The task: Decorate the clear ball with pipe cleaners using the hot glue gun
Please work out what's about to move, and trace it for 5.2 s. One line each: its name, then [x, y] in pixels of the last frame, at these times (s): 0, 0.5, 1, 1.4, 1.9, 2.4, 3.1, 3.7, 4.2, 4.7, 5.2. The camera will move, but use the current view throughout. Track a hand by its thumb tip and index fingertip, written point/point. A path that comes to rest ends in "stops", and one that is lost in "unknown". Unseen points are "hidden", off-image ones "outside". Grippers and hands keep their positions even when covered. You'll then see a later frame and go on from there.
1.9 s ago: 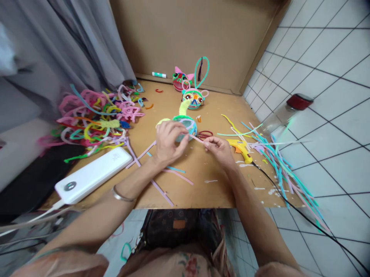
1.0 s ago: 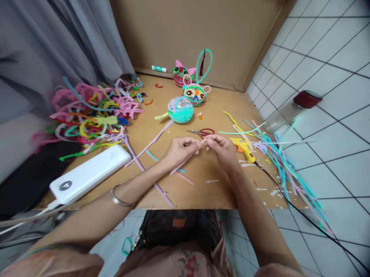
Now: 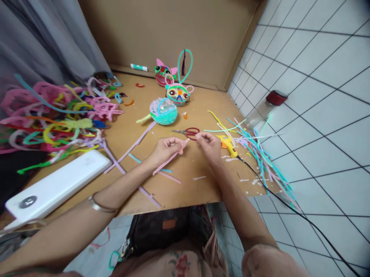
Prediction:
pink pipe cleaner: [172, 158] [173, 154] [172, 148] [169, 147] [169, 147] [169, 148] [168, 148] [167, 148] [168, 148] [157, 141] [156, 141]
yellow hot glue gun: [227, 143] [222, 140] [217, 122] [206, 127] [206, 128] [206, 128] [205, 129] [206, 129] [206, 128] [196, 138] [193, 141]
left hand: [189, 145]/[183, 148] [186, 141]/[182, 143] [183, 135]/[182, 136] [180, 135]/[178, 135] [180, 136]/[180, 135] [181, 135]/[180, 136] [180, 136]/[180, 136] [180, 134]/[179, 136] [180, 135]/[179, 136] [165, 123]/[164, 126] [164, 121]/[162, 124]
right hand: [199, 135]/[198, 139] [221, 144]/[231, 145] [213, 130]/[221, 128] [205, 133]/[210, 129] [206, 135]/[209, 131] [206, 135]/[210, 130] [206, 135]/[209, 132] [206, 135]/[209, 134] [206, 135]/[210, 133] [197, 144]/[201, 142] [193, 146]/[198, 144]

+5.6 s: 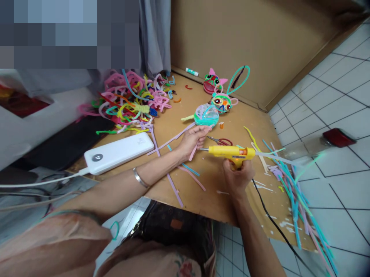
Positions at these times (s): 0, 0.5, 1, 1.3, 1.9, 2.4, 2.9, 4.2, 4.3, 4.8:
pink pipe cleaner: [197, 143] [203, 143] [204, 146] [198, 146] [198, 146] [199, 146] [201, 153] [207, 156] stops
yellow hot glue gun: [232, 154] [245, 151] [250, 149] [254, 149] [249, 150] stops
left hand: [211, 129]/[209, 131] [217, 133]/[217, 132] [219, 134]/[211, 139] [208, 135]/[209, 136] [207, 133]/[207, 136] [209, 134]/[211, 136] [212, 141]/[214, 143] [226, 145]/[219, 147] stops
right hand: [229, 158]/[233, 160] [239, 156]/[243, 161] [243, 154]/[249, 163] [243, 153]/[248, 161] [240, 153]/[244, 157] [240, 153]/[244, 158] [238, 153]/[244, 158] [242, 153]/[247, 157] stops

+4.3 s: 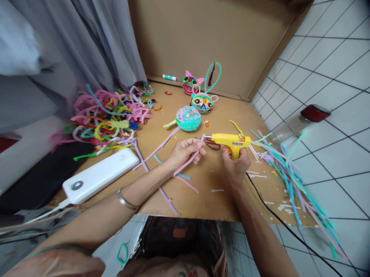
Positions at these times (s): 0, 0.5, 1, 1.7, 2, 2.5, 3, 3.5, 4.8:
pink pipe cleaner: [191, 158] [191, 158] [191, 158] [190, 157] [190, 158] [187, 153] [180, 145] stops
yellow hot glue gun: [232, 142] [233, 141] [233, 141] [231, 141] [233, 140] [235, 142] [211, 152] stops
left hand: [207, 143]/[203, 147] [207, 142]/[202, 146] [207, 142]/[202, 146] [208, 141]/[201, 147] [209, 142]/[201, 147] [202, 136]/[197, 141] [187, 128]/[186, 131] stops
right hand: [225, 148]/[231, 149] [227, 148]/[232, 151] [227, 147]/[232, 149] [225, 148]/[230, 149] [227, 148]/[232, 150] [226, 148]/[233, 154] [209, 159]/[215, 161] stops

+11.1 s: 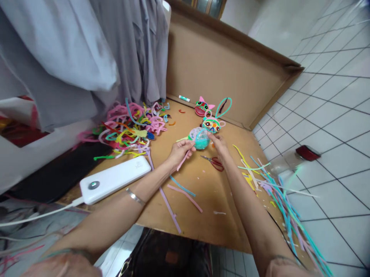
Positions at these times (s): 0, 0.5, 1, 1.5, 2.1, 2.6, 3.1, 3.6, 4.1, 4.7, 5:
clear ball wrapped in teal pipe cleaners with yellow ears: hidden hidden [203, 150] [215, 167] [214, 168] [219, 169] [222, 170] [221, 170] [215, 172] [216, 171] [211, 169]
pink pipe cleaner: [185, 157] [183, 152] [192, 145] [211, 161] [209, 161] [219, 167] [221, 169] [220, 168] [219, 165] [214, 165] [211, 165]
left hand: [197, 142]/[193, 146] [192, 136]/[188, 141] [195, 142]/[194, 146] [213, 164]/[210, 165] [211, 164]/[208, 165] [215, 168]/[210, 169] [216, 170]/[211, 172] [218, 170]/[213, 171] [214, 165]/[212, 167] [214, 165]/[208, 169] [211, 166]/[205, 168]

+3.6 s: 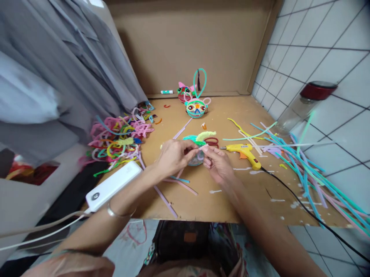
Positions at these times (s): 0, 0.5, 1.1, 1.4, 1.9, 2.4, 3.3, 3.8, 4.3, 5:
left hand: [198, 151]/[197, 154] [194, 148]/[195, 151] [190, 149]/[188, 154] [189, 150]/[186, 154] [191, 150]/[188, 154] [188, 149]/[188, 150] [187, 149]/[188, 151] [189, 149]/[189, 150] stops
right hand: [202, 149]/[204, 152] [198, 153]/[202, 151] [204, 148]/[209, 142] [190, 155]/[196, 139] [189, 157]/[197, 139] [191, 153]/[195, 140] [198, 148]/[197, 141] [199, 147]/[198, 143] [199, 149]/[199, 146] [202, 149]/[199, 151]

